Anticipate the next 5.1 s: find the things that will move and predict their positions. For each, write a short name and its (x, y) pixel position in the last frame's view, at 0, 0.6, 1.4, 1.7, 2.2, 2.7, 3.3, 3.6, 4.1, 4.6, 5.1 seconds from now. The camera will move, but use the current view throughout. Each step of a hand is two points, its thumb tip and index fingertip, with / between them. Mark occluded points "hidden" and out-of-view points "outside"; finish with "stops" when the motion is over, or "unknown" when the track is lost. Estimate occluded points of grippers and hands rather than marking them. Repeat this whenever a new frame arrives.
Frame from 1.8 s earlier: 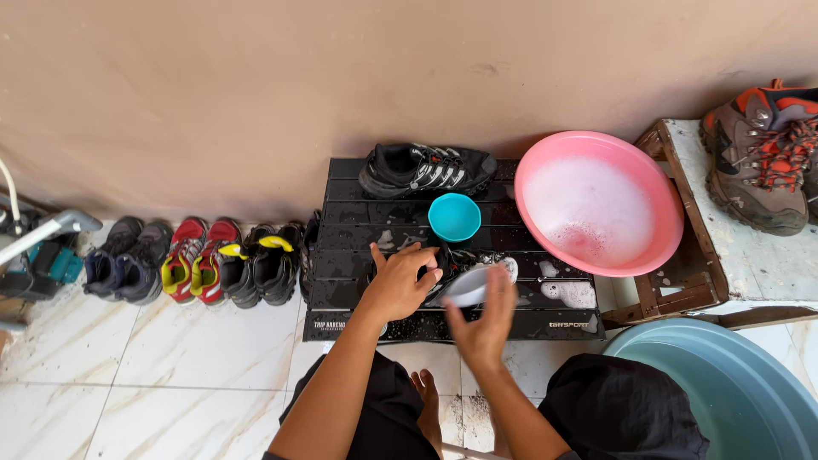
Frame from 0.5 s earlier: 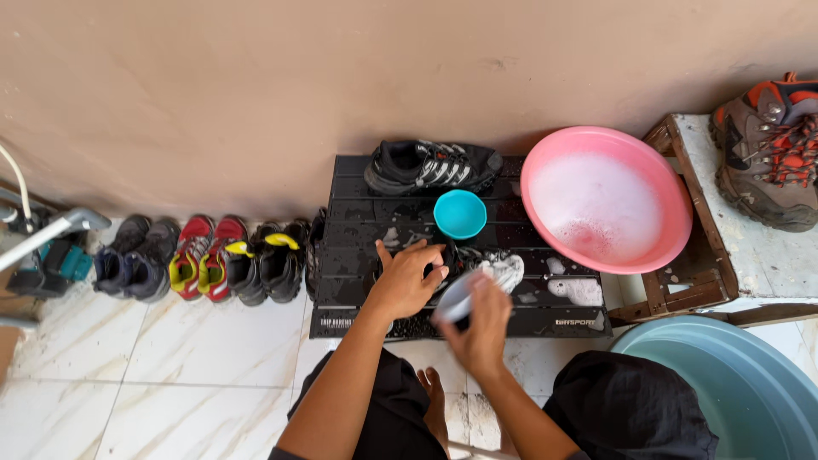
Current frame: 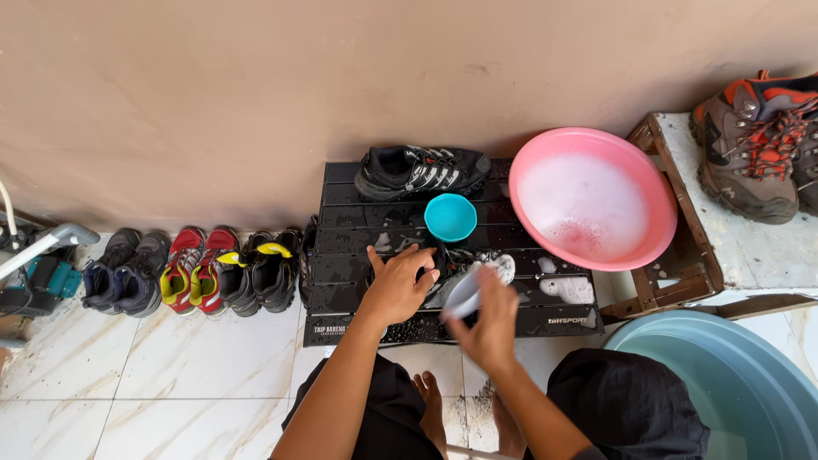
pale grey scrub brush: (464, 295) (455, 311) (489, 287) (511, 267) (506, 265) (504, 255) (489, 278) (481, 301) (461, 314) (445, 313) (431, 321)
right hand: (445, 311)/(475, 272) (445, 323)/(464, 281) (473, 300)/(492, 261) (497, 280)/(520, 236) (496, 281)/(502, 231) (503, 278)/(490, 236) (484, 302)/(483, 251) (464, 322)/(485, 277) (441, 331)/(464, 289) (425, 330)/(448, 290) (411, 341)/(432, 303)

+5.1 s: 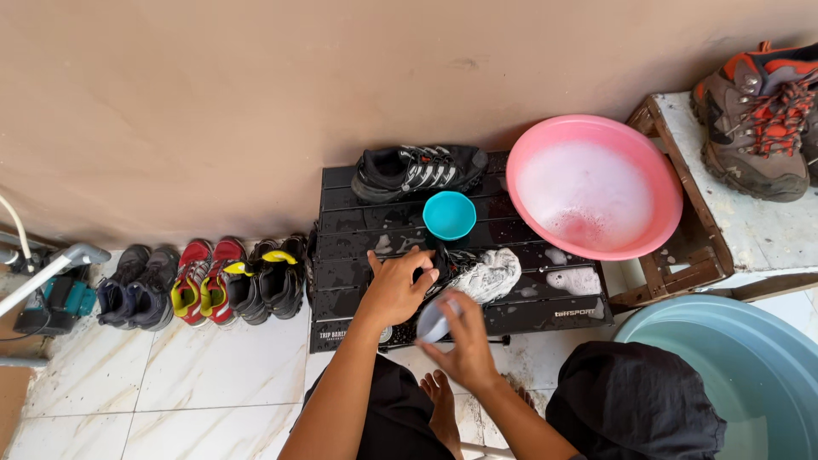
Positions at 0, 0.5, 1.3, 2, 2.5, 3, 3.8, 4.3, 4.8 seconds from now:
pale grey scrub brush: (435, 319) (428, 321) (456, 297) (431, 323) (435, 318) (431, 321) (431, 319) (443, 312) (457, 313)
left hand: (435, 271)/(429, 281) (434, 271)/(432, 279) (434, 268)/(433, 278) (434, 268)/(433, 276) (436, 270)/(429, 281) (437, 268)/(434, 276) (436, 268)/(436, 272) (433, 270)/(436, 261) (434, 265)/(435, 273)
right hand: (416, 340)/(434, 301) (408, 342)/(427, 304) (436, 313)/(470, 279) (412, 342)/(428, 305) (417, 335)/(436, 301) (414, 338)/(433, 302) (409, 337)/(430, 299) (426, 332)/(443, 295) (437, 333)/(457, 290)

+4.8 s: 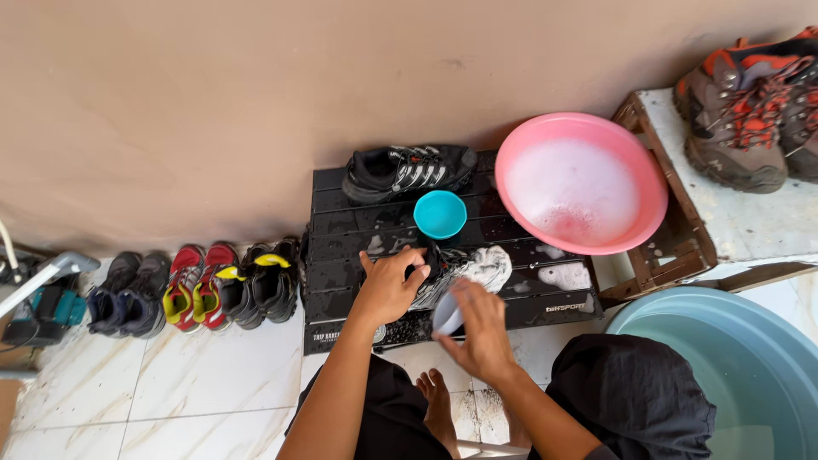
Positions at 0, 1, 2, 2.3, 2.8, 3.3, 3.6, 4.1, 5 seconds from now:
pale grey scrub brush: (449, 312) (453, 298) (464, 279) (447, 286) (441, 286) (446, 287) (449, 280) (467, 273) (450, 270)
right hand: (430, 332)/(448, 289) (435, 313)/(464, 272) (438, 286)/(483, 266) (421, 295)/(465, 266) (416, 300)/(455, 262) (421, 304)/(458, 261) (428, 296)/(465, 253) (449, 290)/(481, 252) (429, 286)/(461, 251)

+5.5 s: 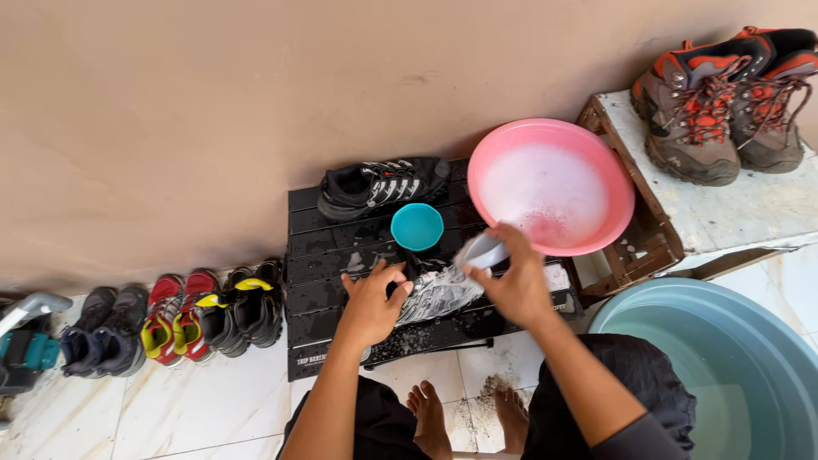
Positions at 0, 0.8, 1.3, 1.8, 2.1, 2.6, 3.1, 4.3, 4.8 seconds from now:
pale grey scrub brush: (483, 252) (438, 261) (431, 268) (437, 271) (440, 268) (433, 268) (426, 276) (429, 273) (443, 268)
left hand: (409, 284)/(410, 291) (411, 276)/(413, 281) (402, 273)/(407, 276) (404, 279)/(411, 279) (407, 277)/(414, 278) (407, 286)/(411, 287) (406, 286)/(408, 268) (411, 281)/(414, 279) (413, 267)/(409, 279)
right hand: (465, 270)/(488, 233) (432, 279)/(448, 262) (423, 292)/(442, 272) (427, 291)/(448, 276) (425, 285)/(444, 262) (423, 280)/(428, 254) (420, 291)/(423, 257) (426, 278)/(427, 252) (427, 274)/(443, 238)

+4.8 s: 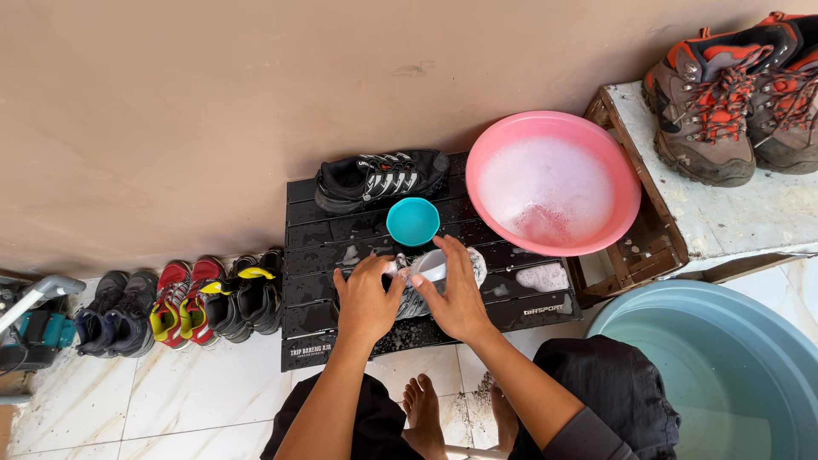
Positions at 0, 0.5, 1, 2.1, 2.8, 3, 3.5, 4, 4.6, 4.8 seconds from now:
pale grey scrub brush: (432, 267) (424, 272) (438, 260) (436, 263) (445, 266) (440, 269) (447, 276) (448, 270) (442, 282) (448, 286)
soapy black sneaker: (410, 291) (407, 292) (413, 295) (416, 302) stops
left hand: (402, 266)/(398, 277) (398, 276)/(400, 280) (406, 269)/(398, 284) (398, 284)/(403, 286) (400, 280)/(403, 280) stops
right hand: (414, 273)/(434, 236) (406, 287)/(422, 248) (417, 272)/(439, 232) (420, 280)/(434, 254) (429, 278)/(441, 254) (425, 285)/(433, 260) (438, 291)/(440, 268) (435, 282)/(446, 267) (430, 299)/(439, 283) (435, 305)/(443, 286)

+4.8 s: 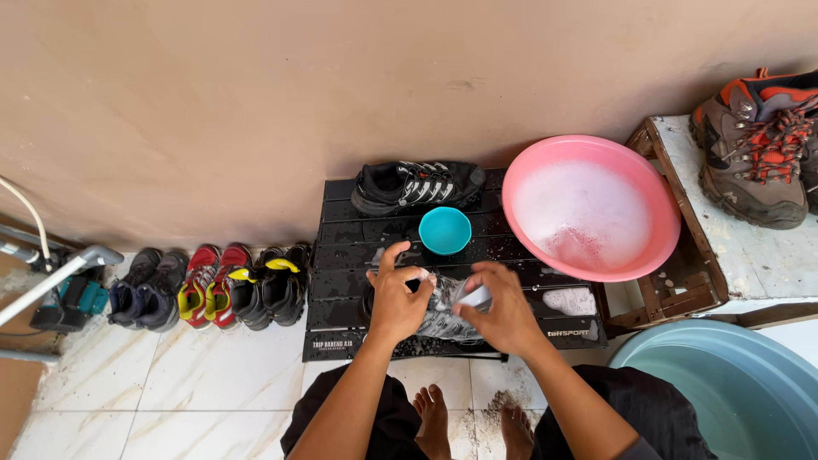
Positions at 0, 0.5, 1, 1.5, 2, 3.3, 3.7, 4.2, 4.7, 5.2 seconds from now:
pale grey scrub brush: (473, 295) (486, 298) (477, 304) (459, 280) (448, 286) (473, 275) (455, 289) (463, 293) stops
left hand: (431, 279)/(434, 282) (430, 282)/(432, 283) (432, 283)/(431, 288) (427, 295)/(429, 296) (424, 300)/(425, 295) (430, 295)/(427, 297) (427, 291)/(427, 296) (425, 281)/(424, 285) (425, 281)/(426, 283) (424, 277)/(423, 278)
right hand: (458, 312)/(467, 294) (478, 312)/(483, 292) (467, 324)/(467, 296) (442, 292)/(457, 266) (433, 299)/(449, 271) (457, 281)/(470, 257) (437, 302)/(448, 273) (448, 305)/(457, 280) (445, 305)/(452, 284) (451, 309)/(453, 286)

